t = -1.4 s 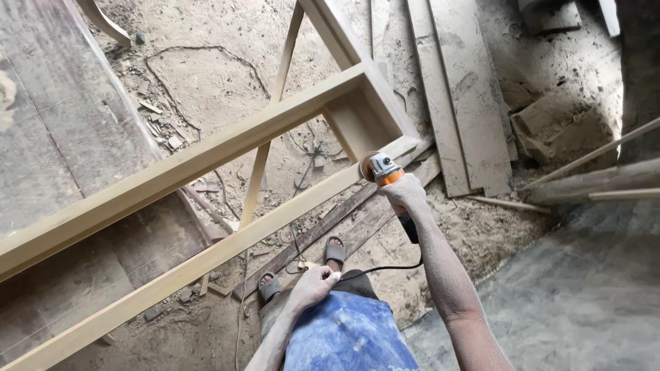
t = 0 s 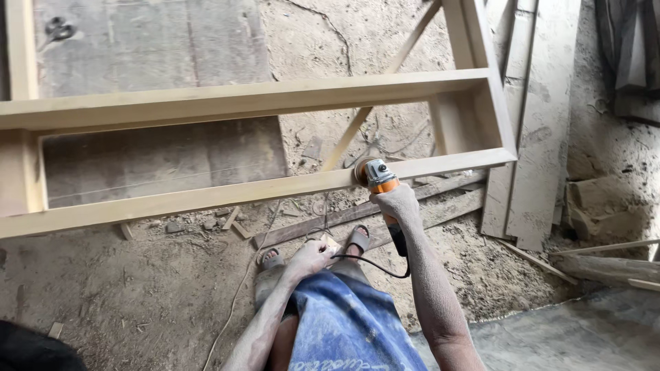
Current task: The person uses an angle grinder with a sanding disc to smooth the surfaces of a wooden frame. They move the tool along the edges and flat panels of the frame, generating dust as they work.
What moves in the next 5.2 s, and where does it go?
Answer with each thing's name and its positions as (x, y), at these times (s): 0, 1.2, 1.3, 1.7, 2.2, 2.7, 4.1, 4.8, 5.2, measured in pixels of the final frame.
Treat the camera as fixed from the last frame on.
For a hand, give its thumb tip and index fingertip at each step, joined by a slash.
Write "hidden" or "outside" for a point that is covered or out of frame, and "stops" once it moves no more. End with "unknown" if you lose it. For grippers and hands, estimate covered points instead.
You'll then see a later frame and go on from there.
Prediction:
orange and black corded angle grinder: (383, 184) (291, 199) (309, 196) (347, 190) (290, 196) (221, 204) (102, 221) (211, 210) (127, 221)
left hand: (333, 249)/(328, 253) (290, 206)/(292, 229) (308, 205)/(308, 229) (347, 195)/(339, 219) (288, 202)/(291, 214) (222, 214)/(228, 236) (97, 229)/(120, 240) (209, 216)/(200, 240) (121, 231)/(134, 251)
right hand: (373, 200)/(386, 196) (282, 213)/(302, 211) (303, 208)/(318, 210) (343, 204)/(355, 208) (285, 213)/(301, 213) (210, 223)/(230, 223) (84, 237)/(113, 238) (201, 224)/(216, 227) (115, 241)/(140, 243)

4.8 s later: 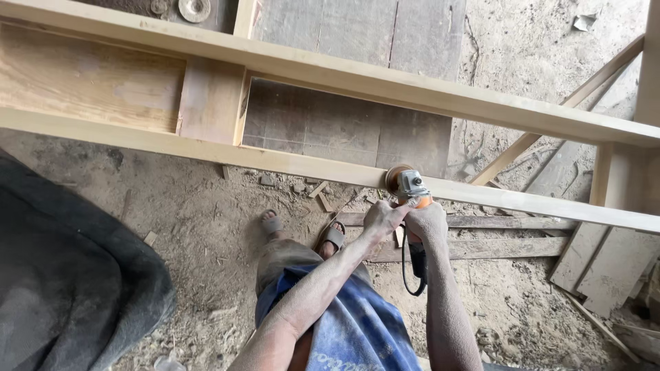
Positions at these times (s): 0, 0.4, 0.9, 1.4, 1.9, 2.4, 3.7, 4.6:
orange and black corded angle grinder: (416, 196) (348, 184) (241, 169) (190, 158) (235, 162) (322, 176) (136, 152) (204, 166)
left hand: (414, 201)/(393, 219) (348, 193)/(339, 212) (235, 178)/(241, 194) (186, 167)/(200, 180) (230, 173)/(237, 191) (319, 186)/(298, 204) (124, 162)/(133, 184) (189, 171)/(180, 190)
right hand: (405, 206)/(413, 212) (337, 199)/(350, 206) (224, 185)/(241, 192) (167, 172)/(187, 182) (217, 176)/(239, 183) (311, 192)/(322, 200) (115, 169)/(142, 167) (201, 182)/(208, 187)

